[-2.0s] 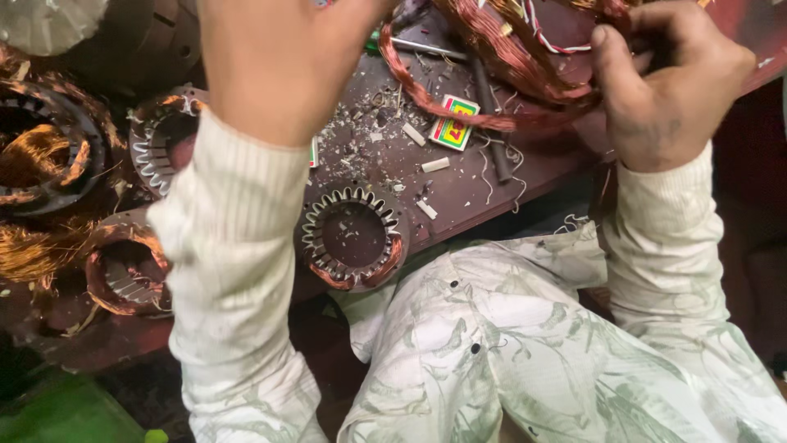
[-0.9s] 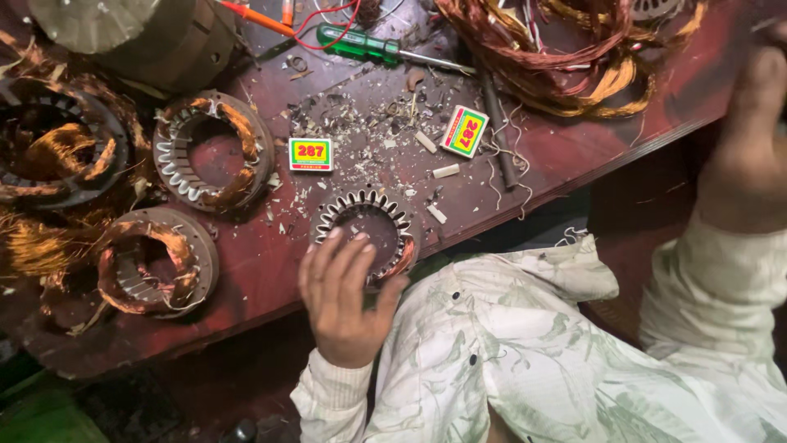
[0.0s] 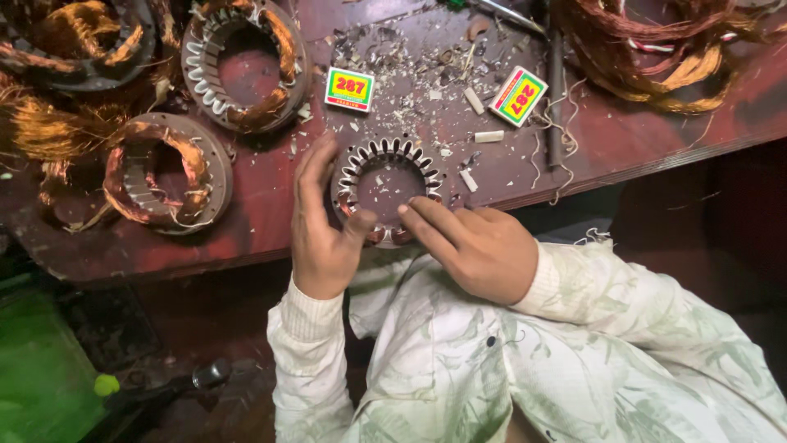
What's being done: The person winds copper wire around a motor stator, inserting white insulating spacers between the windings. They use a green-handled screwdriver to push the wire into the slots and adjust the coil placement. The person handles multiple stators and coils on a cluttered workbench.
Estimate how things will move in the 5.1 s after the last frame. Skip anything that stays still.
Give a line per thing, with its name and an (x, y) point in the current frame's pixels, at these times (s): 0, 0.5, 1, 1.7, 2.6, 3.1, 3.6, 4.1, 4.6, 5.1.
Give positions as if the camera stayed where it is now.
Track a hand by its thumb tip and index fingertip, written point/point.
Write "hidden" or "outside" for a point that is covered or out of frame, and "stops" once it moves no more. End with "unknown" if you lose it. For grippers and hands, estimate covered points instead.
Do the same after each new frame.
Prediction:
small stator with white slot liners: (386, 192) (391, 197) (385, 196) (370, 195) (393, 189) (390, 195) (391, 190) (391, 179) stops
left hand: (376, 220)/(327, 144) (294, 209)/(304, 155) (293, 222)/(293, 168) (254, 200)/(295, 160) (376, 230)/(306, 196) (375, 239)/(315, 202) (383, 228)/(330, 191) (388, 214)/(336, 174) (390, 212)/(346, 146) (396, 210)/(358, 163)
right hand: (446, 253)/(412, 211) (443, 257)/(421, 231) (489, 220)/(475, 198) (449, 204)/(445, 157) (441, 248)/(419, 223) (437, 249)/(413, 221) (451, 244)/(424, 220) (434, 217)/(443, 194) (427, 179)/(429, 154) (428, 175)/(430, 152)

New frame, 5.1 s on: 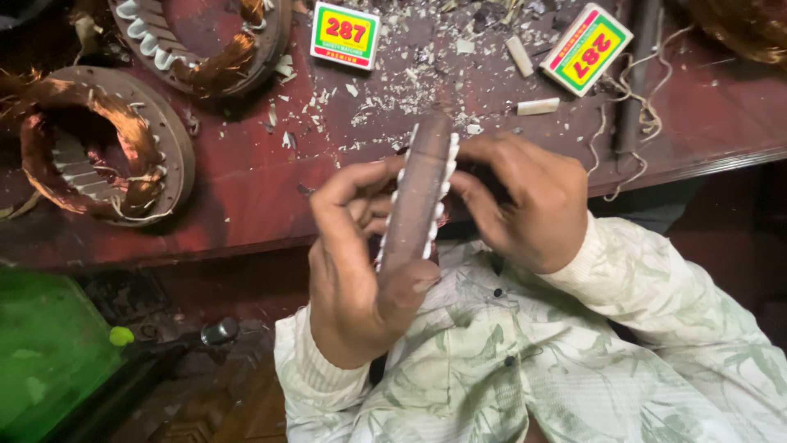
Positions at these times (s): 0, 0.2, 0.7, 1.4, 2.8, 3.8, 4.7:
small stator with white slot liners: (418, 197) (422, 191) (421, 190) (417, 198) (411, 227) (434, 223) (415, 199)
left hand: (428, 273)/(367, 166) (424, 262)/(375, 167) (416, 261)/(373, 185) (413, 248)/(380, 199) (431, 286)/(399, 240) (464, 314)/(397, 249) (422, 292)/(382, 232)
right hand: (456, 175)/(463, 148) (459, 177)/(463, 153) (455, 202)/(461, 172) (470, 173)/(469, 156) (457, 219)/(452, 193) (465, 234)/(463, 201) (466, 224)/(454, 194)

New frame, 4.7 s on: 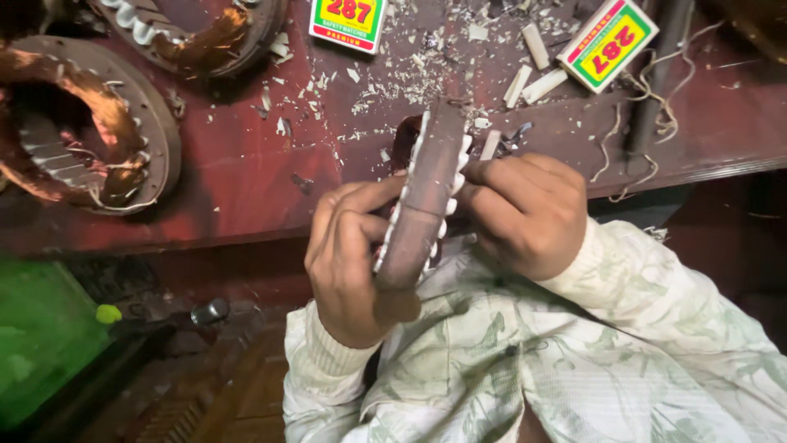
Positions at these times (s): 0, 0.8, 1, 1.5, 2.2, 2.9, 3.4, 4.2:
small stator with white slot liners: (423, 194) (427, 201) (425, 204) (425, 203) (427, 207) (429, 208) (439, 210) (440, 208)
left hand: (433, 303)/(387, 230) (433, 324)/(384, 235) (443, 323)/(382, 237) (452, 327)/(386, 236) (463, 320)/(393, 238) (472, 275)/(401, 235) (476, 310)/(405, 236) (469, 297)/(400, 239)
right hand: (474, 220)/(464, 189) (457, 223)/(463, 190) (448, 223)/(455, 190) (452, 211)/(460, 184) (472, 228)/(467, 197) (477, 247)/(467, 229) (466, 216)/(475, 186) (463, 230)/(463, 191)

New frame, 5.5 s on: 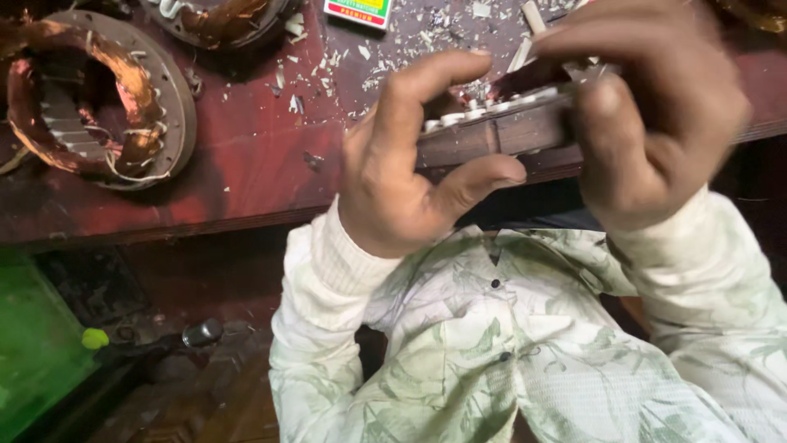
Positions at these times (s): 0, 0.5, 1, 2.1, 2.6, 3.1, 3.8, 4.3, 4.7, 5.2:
small stator with white slot liners: (504, 123) (501, 124) (506, 131) (514, 131) (541, 85) (509, 122) (494, 156) (494, 157) (488, 141) (503, 126)
green-handled screwdriver: hidden hidden hidden hidden hidden hidden hidden hidden (660, 307) (545, 257)
left hand: (513, 191)/(456, 79) (492, 217)/(432, 108) (485, 224)/(437, 118) (470, 103)/(470, 88) (492, 189)/(491, 83) (424, 186)/(464, 90) (408, 211)/(457, 100) (416, 213)/(461, 98) (411, 200)/(455, 89) (421, 189)/(464, 77)
right hand: (549, 118)/(529, 91) (502, 153)/(526, 137) (493, 154)/(526, 100) (687, 107)/(739, 54) unknown

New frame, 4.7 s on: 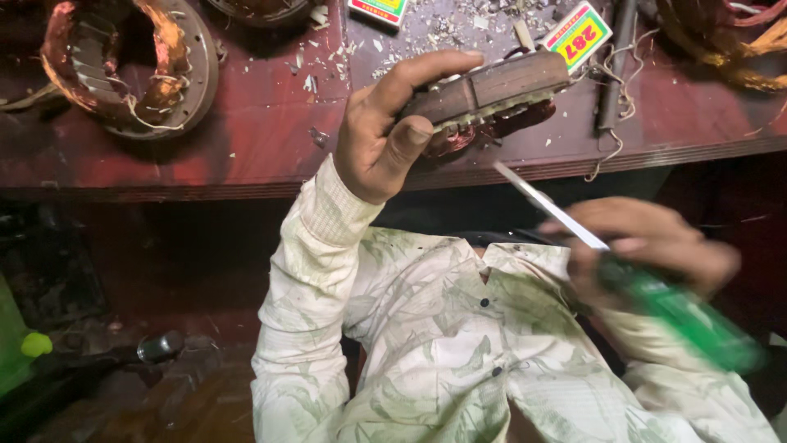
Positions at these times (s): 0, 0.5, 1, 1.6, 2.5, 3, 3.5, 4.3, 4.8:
small stator with white slot liners: (486, 98) (498, 86) (495, 89) (500, 88) (526, 105) (525, 101) (487, 77) (460, 122) (462, 120)
green-handled screwdriver: (633, 277) (531, 244) (510, 237) (511, 236) (547, 277) (663, 102) (609, 69) (544, 28) (544, 28)
left hand: (422, 134)/(459, 66) (431, 123)/(467, 57) (427, 123)/(465, 64) (423, 116)/(467, 62) (455, 141)/(490, 61) (580, 212)/(566, 105) (489, 188)/(462, 78) (453, 166)/(425, 147) (447, 157)/(416, 147)
right hand: (565, 251)/(593, 232) (498, 211)/(514, 200) (492, 206)/(497, 196) (486, 213)/(497, 192) (507, 255)/(527, 234) (640, 60)/(656, 28) unknown

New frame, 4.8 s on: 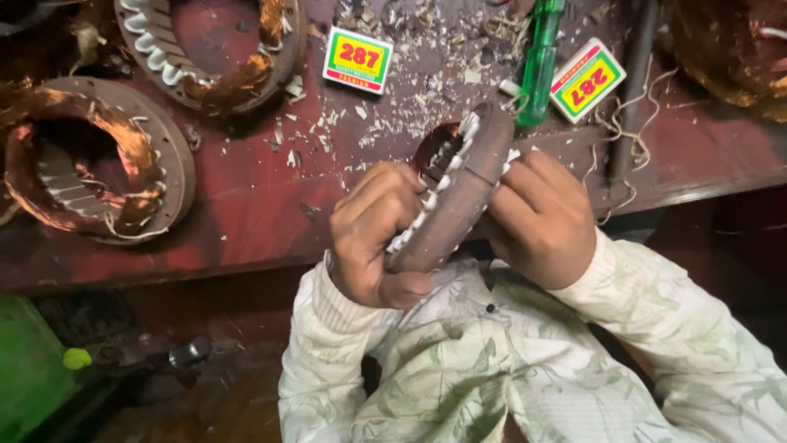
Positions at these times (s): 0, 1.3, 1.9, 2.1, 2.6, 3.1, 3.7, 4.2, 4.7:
small stator with white slot liners: (451, 187) (460, 169) (443, 194) (444, 200) (423, 209) (439, 200) (443, 191) (453, 189) (437, 187)
left hand: (431, 288)/(402, 226) (450, 296)/(410, 175) (400, 227)/(377, 163) (412, 192)/(403, 120) (419, 174)/(416, 134) (410, 174)/(403, 138) (447, 182)/(435, 96) (436, 178)/(439, 96) (445, 175)/(427, 94)
right hand: (484, 211)/(484, 185) (523, 202)/(530, 175) (475, 188)/(485, 128) (468, 194)/(484, 138) (457, 195)/(506, 170) (466, 186)/(503, 170) (473, 175)/(488, 137) (475, 204)/(479, 177) (468, 180)/(482, 146)

